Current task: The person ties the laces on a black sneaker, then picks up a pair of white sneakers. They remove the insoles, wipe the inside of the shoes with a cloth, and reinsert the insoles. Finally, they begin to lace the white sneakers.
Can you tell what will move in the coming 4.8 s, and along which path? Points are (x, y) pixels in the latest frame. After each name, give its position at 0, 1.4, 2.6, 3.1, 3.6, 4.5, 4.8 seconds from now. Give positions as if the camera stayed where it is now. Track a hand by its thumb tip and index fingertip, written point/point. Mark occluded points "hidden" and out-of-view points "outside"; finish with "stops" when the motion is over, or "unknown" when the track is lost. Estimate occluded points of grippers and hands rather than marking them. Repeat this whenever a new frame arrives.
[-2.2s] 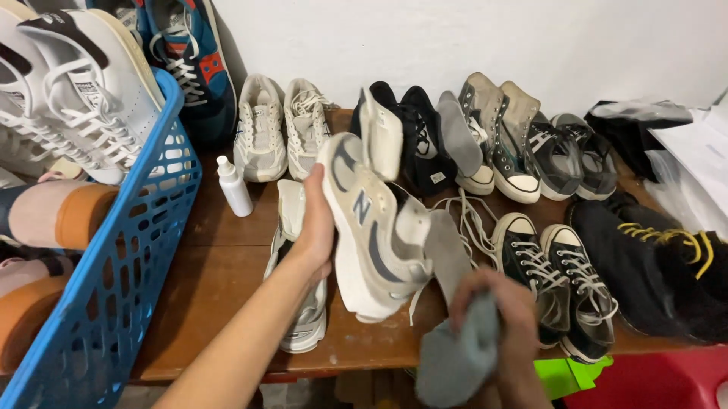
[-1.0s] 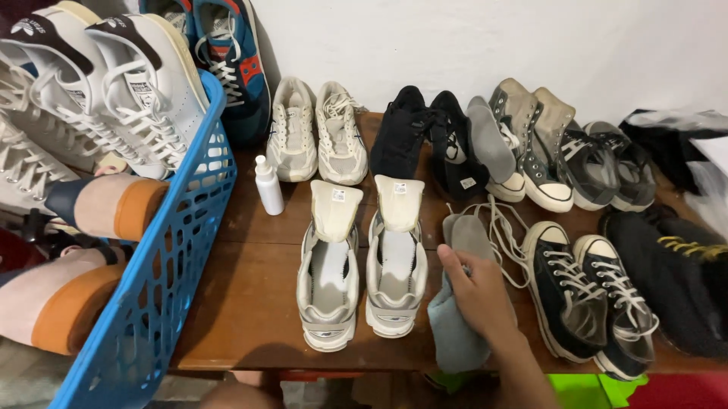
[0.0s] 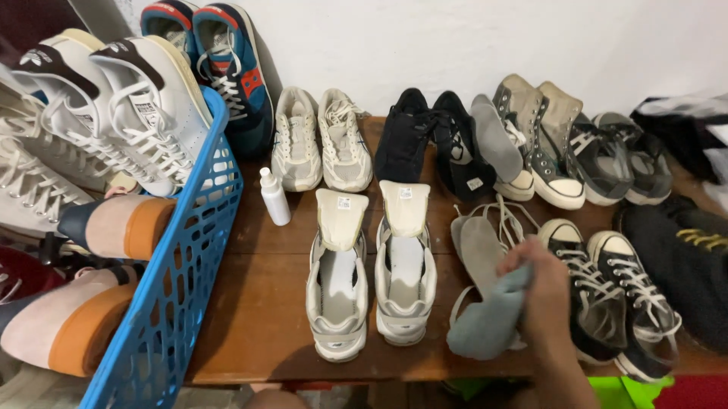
light blue cloth: (491, 318) (242, 287) (253, 278) stops
gray insole: (482, 250) (517, 260) (363, 305) (328, 269) hidden hidden hidden
left hand: outside/(609, 356) (349, 258)/(312, 251) (333, 269)/(301, 232) (320, 257)/(308, 240) (317, 258)/(317, 241) (332, 254)/(327, 242) (329, 254)/(326, 246)
right hand: (534, 240)/(504, 267) (504, 285)/(527, 256) (370, 327)/(362, 298) (323, 284)/(338, 285) (329, 278)/(337, 274) (352, 324)/(345, 316) (350, 325)/(340, 325)

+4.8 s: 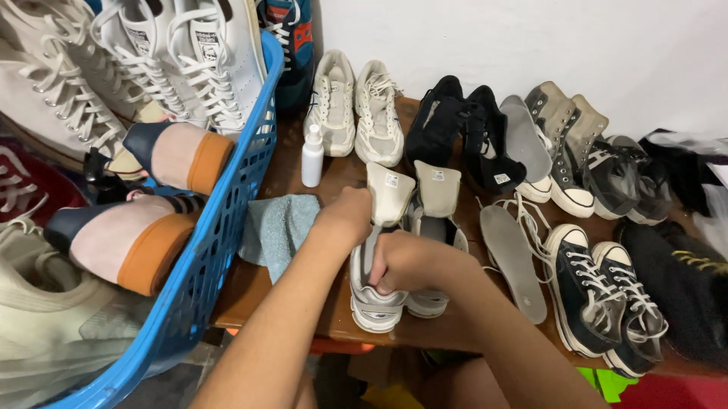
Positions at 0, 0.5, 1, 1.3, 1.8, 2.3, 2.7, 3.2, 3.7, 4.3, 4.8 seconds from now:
white and gray New Balance sneaker: (436, 229) (436, 229) (436, 229) (436, 229) (442, 250) (462, 261) (455, 253) (441, 255) (466, 266) (458, 261) (465, 268)
gray insole: (513, 261) (513, 261) (513, 261) (512, 253) (511, 242) (552, 271) (479, 298) (449, 289) (467, 280) (471, 276) (475, 272)
left hand: (363, 222)/(359, 214) (364, 226)/(357, 214) (360, 228)/(354, 218) (363, 228)/(350, 217) (432, 227)/(417, 208) (443, 237)/(429, 239) (454, 250)/(431, 232) (441, 253)/(428, 237) (444, 249)/(444, 227) (441, 253)/(444, 237) (447, 251)/(449, 237)
right hand: (379, 292)/(368, 291) (385, 243)/(381, 241) (370, 258)/(366, 256) (463, 216)/(465, 211) (498, 255)/(519, 238) (532, 254)/(542, 247) (466, 273)/(475, 274) (451, 243)/(450, 238) (446, 265)/(462, 258) (448, 283)/(447, 273) (481, 243)/(467, 252)

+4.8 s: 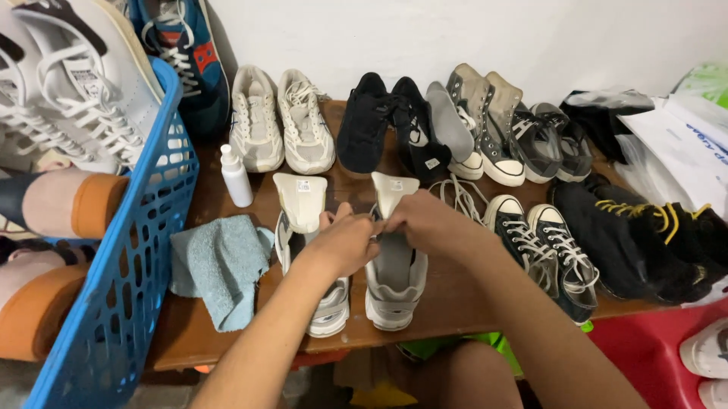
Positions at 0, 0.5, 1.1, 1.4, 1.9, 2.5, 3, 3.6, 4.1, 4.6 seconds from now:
white and gray New Balance sneaker: (395, 259) (392, 257) (400, 253) (398, 259) (387, 242) (378, 243) (378, 265) stops
off-white shoelace: (460, 200) (460, 200) (460, 200) (460, 200) (460, 200) (460, 200) (458, 217) (489, 207) (473, 186) (462, 197)
left hand: (375, 246)/(379, 231) (375, 250)/(378, 229) (373, 236)/(377, 226) (388, 244)/(394, 248) (396, 273)/(399, 266) (414, 277)/(409, 279) (384, 267)/(387, 276) (455, 244)/(456, 260) (420, 226)/(407, 215) (377, 227)/(377, 211)
right hand: (406, 231)/(396, 242) (401, 268)/(402, 275) (422, 236)/(432, 221) (419, 240)/(422, 223) (413, 240)/(422, 233) (405, 233)/(414, 246) (447, 241)/(450, 248) (446, 228)/(450, 236) (424, 204)/(416, 216) (427, 205)/(421, 204)

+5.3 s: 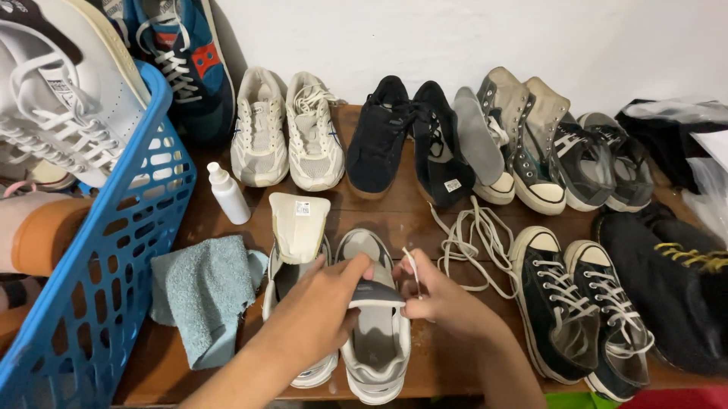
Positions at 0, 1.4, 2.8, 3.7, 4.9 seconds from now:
white and gray New Balance sneaker: (373, 318) (375, 319) (378, 322) (390, 321) (392, 323)
left hand: (355, 320)/(369, 288) (348, 319)/(348, 269) (400, 295)/(407, 265) (376, 333)/(395, 300) (406, 350)/(418, 319)
right hand: (405, 314)/(401, 282) (407, 297)/(406, 277) (408, 298)/(409, 266) (415, 287)/(416, 276) (419, 290)/(423, 280)

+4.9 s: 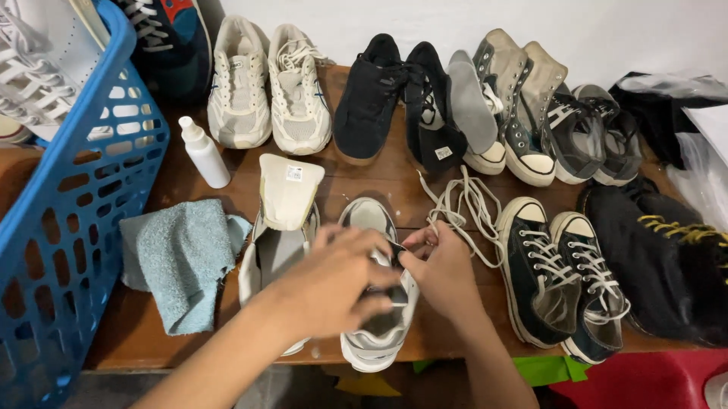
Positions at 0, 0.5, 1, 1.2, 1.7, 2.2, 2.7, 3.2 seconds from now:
left hand: (391, 316)/(404, 285) (329, 288)/(396, 292) (353, 292)/(383, 301) (373, 314)/(390, 316) (364, 238)/(338, 219) (398, 218)/(343, 190) (385, 225)/(367, 195) (403, 228)/(378, 191)
right hand: (405, 257)/(411, 247) (404, 254)/(407, 250) (401, 255)/(404, 251) (392, 245)/(401, 249) (410, 233)/(405, 235) (404, 234)/(399, 240) (422, 259)/(414, 248) (428, 259)/(422, 263)

